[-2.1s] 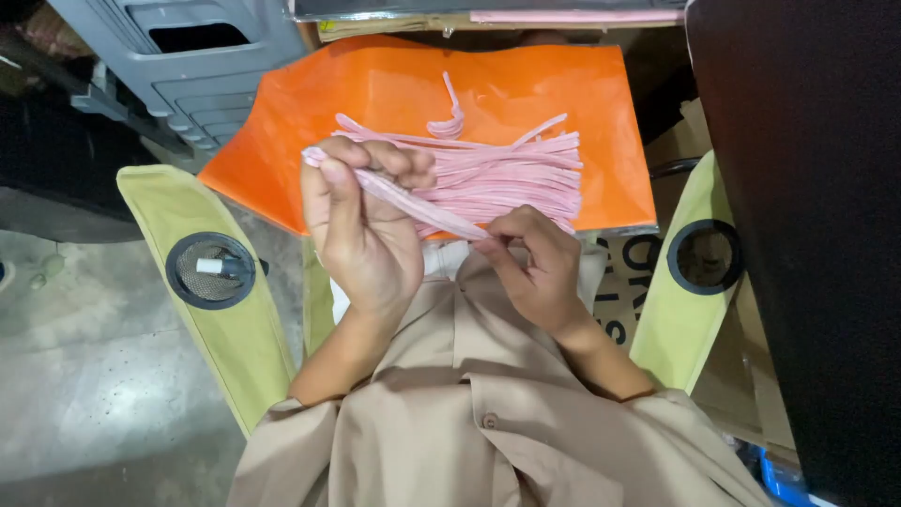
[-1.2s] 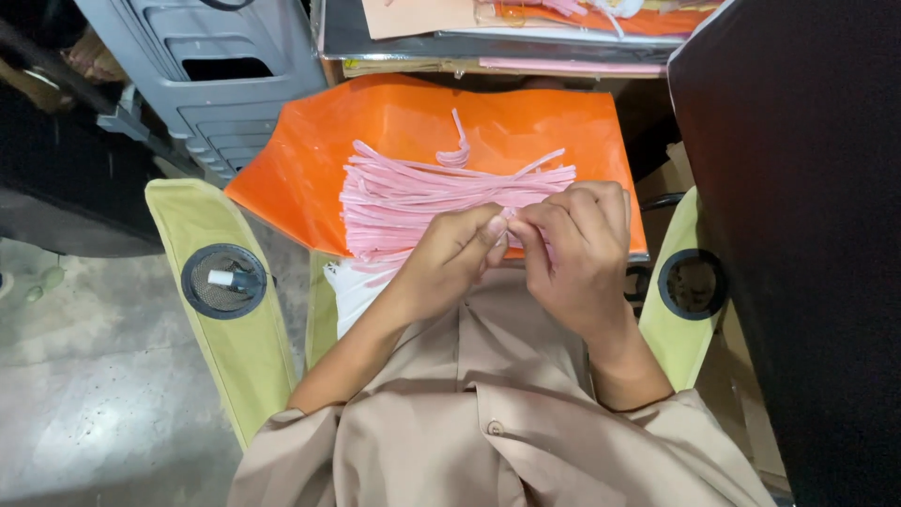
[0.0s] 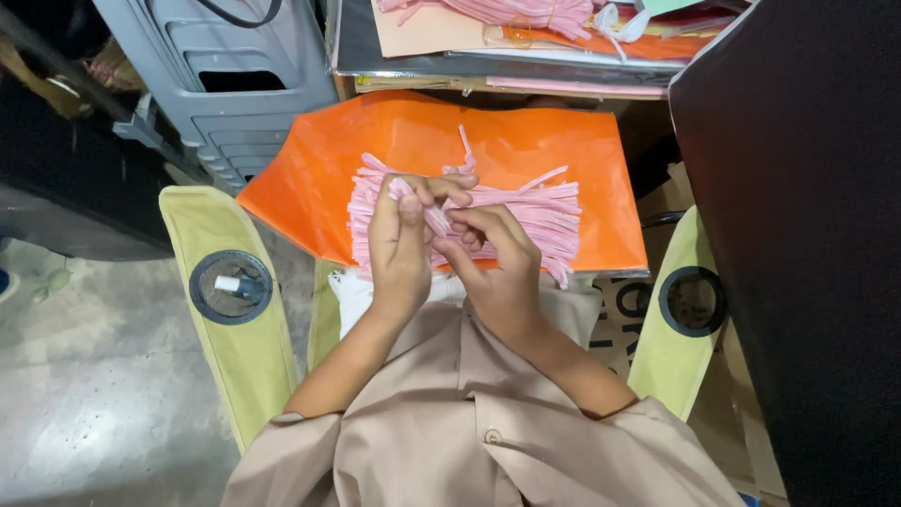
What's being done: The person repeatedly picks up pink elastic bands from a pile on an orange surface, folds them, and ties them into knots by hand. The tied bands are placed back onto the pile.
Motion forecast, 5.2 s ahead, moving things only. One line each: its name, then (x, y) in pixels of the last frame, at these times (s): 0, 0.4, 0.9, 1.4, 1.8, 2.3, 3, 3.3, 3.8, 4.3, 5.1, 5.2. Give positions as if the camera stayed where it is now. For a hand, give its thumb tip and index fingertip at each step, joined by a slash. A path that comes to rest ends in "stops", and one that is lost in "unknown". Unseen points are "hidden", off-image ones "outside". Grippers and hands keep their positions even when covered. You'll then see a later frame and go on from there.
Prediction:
folded pink pipe cleaner bundle: (438, 220) (446, 232) (475, 212) (550, 186) (532, 193) (519, 200) (501, 235) (486, 241) (473, 224) (495, 229) (440, 245) (471, 222)
single pink pipe cleaner: (476, 190) (476, 190) (476, 190) (471, 182) (480, 167) (513, 194) (477, 220) (453, 214) (434, 211) (433, 219) (405, 223) (419, 200)
left hand: (405, 194)/(431, 207) (404, 198)/(422, 204) (435, 181)/(448, 180) (426, 174)/(428, 172) (454, 161)/(452, 160) (491, 208)/(492, 207) (412, 214)/(414, 217) (354, 219)/(367, 208) (287, 208)/(288, 198) (288, 213)/(273, 201) (265, 215)/(251, 207) (276, 213)/(264, 206)
right hand: (439, 234)/(453, 214) (455, 228)/(460, 234) (478, 214)/(479, 216) (565, 199)/(567, 205) (546, 205)/(550, 211) (517, 203)/(529, 209) (495, 226)/(495, 214) (534, 226)/(527, 217) (579, 222)/(579, 219) (663, 230)/(662, 234) (472, 269)/(467, 200) (494, 269)/(475, 210)

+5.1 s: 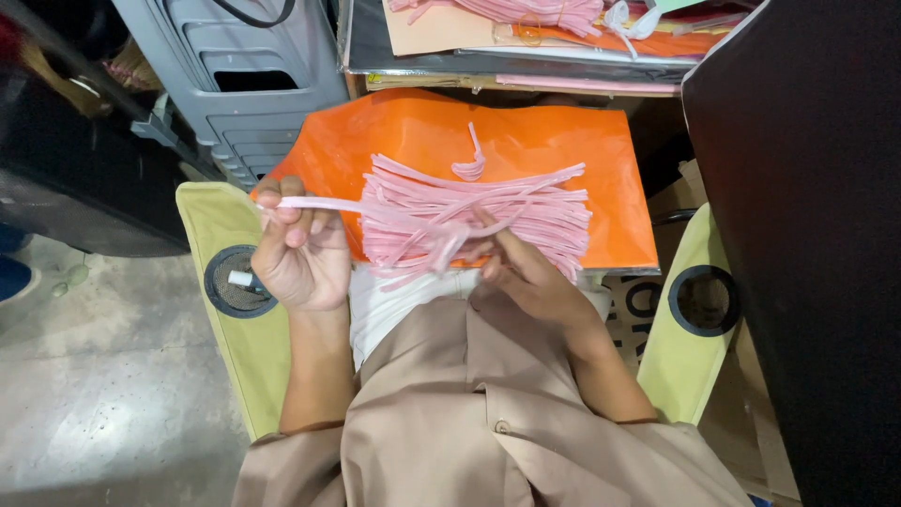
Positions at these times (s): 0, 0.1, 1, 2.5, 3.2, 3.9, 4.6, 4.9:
folded pink pipe cleaner bundle: (449, 244) (480, 221) (539, 245) (527, 312) (539, 336) (476, 261) hidden hidden
single pink pipe cleaner: (415, 221) (429, 199) (509, 231) (500, 277) (508, 292) (441, 215) (411, 227) (399, 229)
left hand: (278, 213)/(266, 204) (289, 211)/(278, 204) (345, 204)/(351, 194) (494, 231)/(499, 224) (507, 233)/(512, 235) (389, 157)/(397, 161) (339, 184)/(347, 186) (314, 176)/(324, 181)
right hand: (481, 268)/(476, 199) (502, 268)/(484, 210) (678, 229)/(675, 222) (510, 237)/(511, 235) (515, 239)/(513, 251) (482, 258)/(466, 272) (467, 265)/(485, 292) (466, 273)/(482, 296)

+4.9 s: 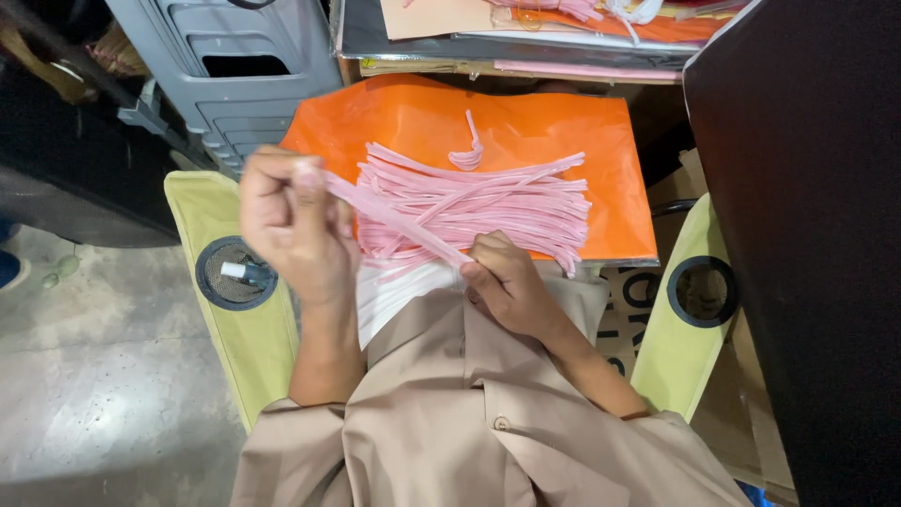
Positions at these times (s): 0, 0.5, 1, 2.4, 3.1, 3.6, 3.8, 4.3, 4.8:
folded pink pipe cleaner bundle: hidden hidden (445, 335) (454, 238) (467, 268) (472, 267) (474, 267) (480, 275) (487, 284)
single pink pipe cleaner: (394, 220) (334, 202) (366, 239) (446, 132) (538, 186) (542, 327) (541, 314) (540, 288) (564, 332)
left hand: (306, 164)/(316, 169) (211, 144)/(219, 166) (278, 157)/(287, 176) (462, 215)/(468, 242) (472, 260)/(462, 292) (465, 275)/(468, 276) (473, 260)/(453, 291) (475, 272)/(473, 266) (486, 281)/(476, 313)
right hand: (463, 266)/(480, 289) (464, 262)/(477, 290) (484, 294)/(444, 223) (461, 281)/(472, 285) (483, 248)/(483, 247) (499, 260)/(495, 276) (488, 260)/(485, 246) (502, 246)/(509, 281) (519, 276)/(510, 266)

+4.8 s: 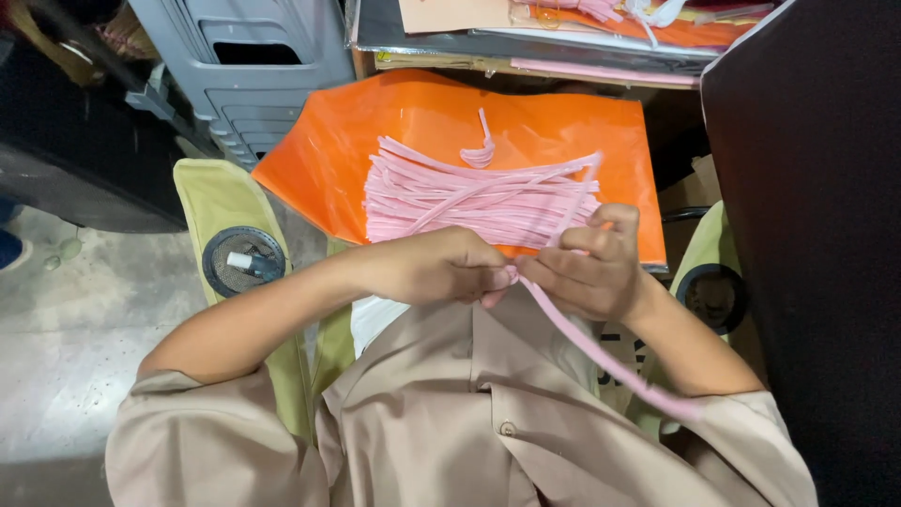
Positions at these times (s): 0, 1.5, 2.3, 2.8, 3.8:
folded pink pipe cleaner bundle: (500, 284) (486, 227) (476, 220) (467, 220) (460, 240)
single pink pipe cleaner: (577, 335) (453, 133) (420, 152) (454, 200) (493, 274)
left hand: (499, 282)/(488, 313) (485, 201)/(497, 207) (453, 198)/(453, 204) (451, 201)/(459, 190) (498, 235)/(512, 205)
right hand: (533, 277)/(523, 267) (475, 242)/(472, 269) (479, 235)/(480, 272) (475, 241)/(477, 272) (489, 276)/(499, 296)

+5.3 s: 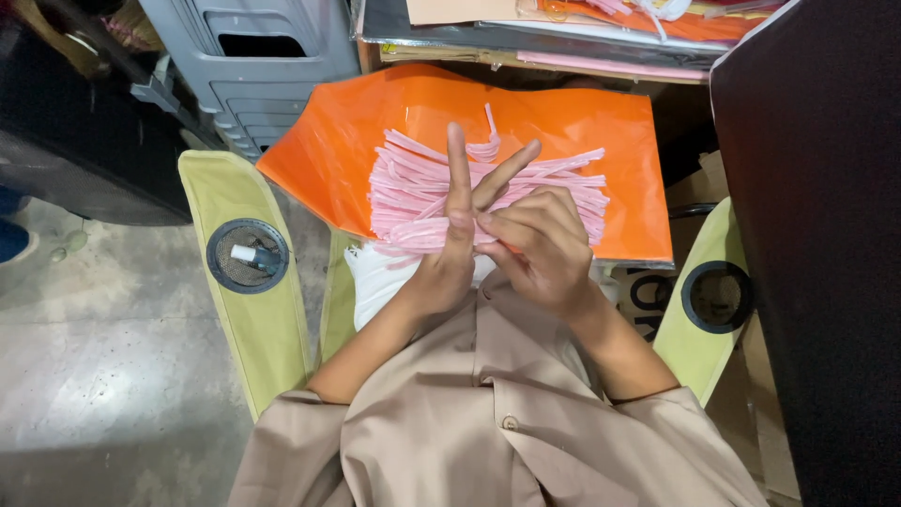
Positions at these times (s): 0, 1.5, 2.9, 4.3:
single pink pipe cleaner: (476, 242) hidden (504, 215) (535, 265)
left hand: (458, 216)/(451, 127) (503, 234)/(481, 252) (483, 207)/(491, 211) (506, 269)/(521, 271)
right hand: (478, 243)/(479, 217) (502, 239)/(507, 235) (524, 220)/(517, 229) (540, 251)/(518, 265)

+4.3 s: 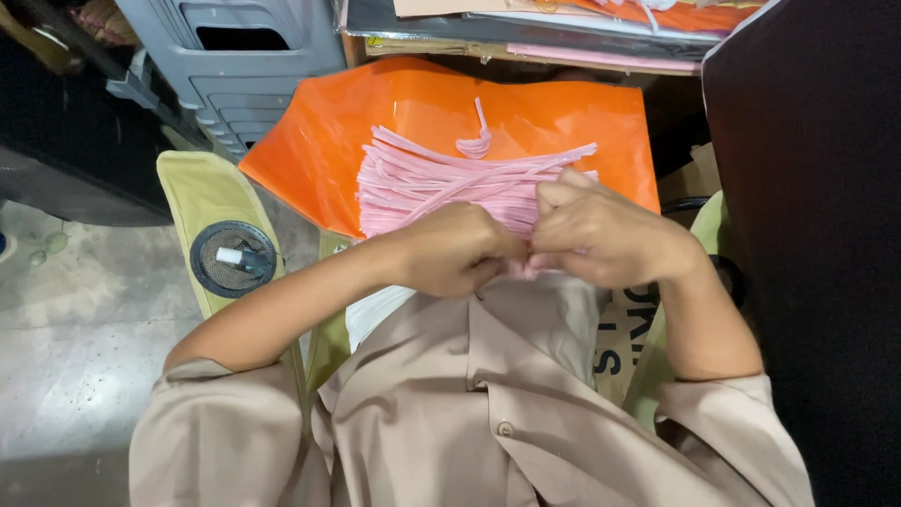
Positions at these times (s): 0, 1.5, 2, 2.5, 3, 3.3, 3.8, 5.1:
folded pink pipe cleaner bundle: hidden hidden hidden hidden hidden (480, 186) (505, 256) (489, 250)
single pink pipe cleaner: (528, 263) (541, 195) (529, 219) (516, 244) (500, 220) (500, 247) (465, 303) (499, 253)
left hand: (498, 268)/(514, 270) (495, 224)/(505, 231) (507, 243)/(502, 241) (500, 248)/(501, 254) (491, 218)/(480, 214) (483, 208)/(479, 222) (488, 269)/(470, 288) (462, 257)/(464, 278)
right hand: (533, 250)/(511, 264) (540, 205)/(550, 218) (524, 237)/(533, 250) (519, 250)/(519, 239) (506, 224)/(506, 223) (501, 231)/(496, 232) (496, 256)/(502, 265) (509, 246)/(511, 225)

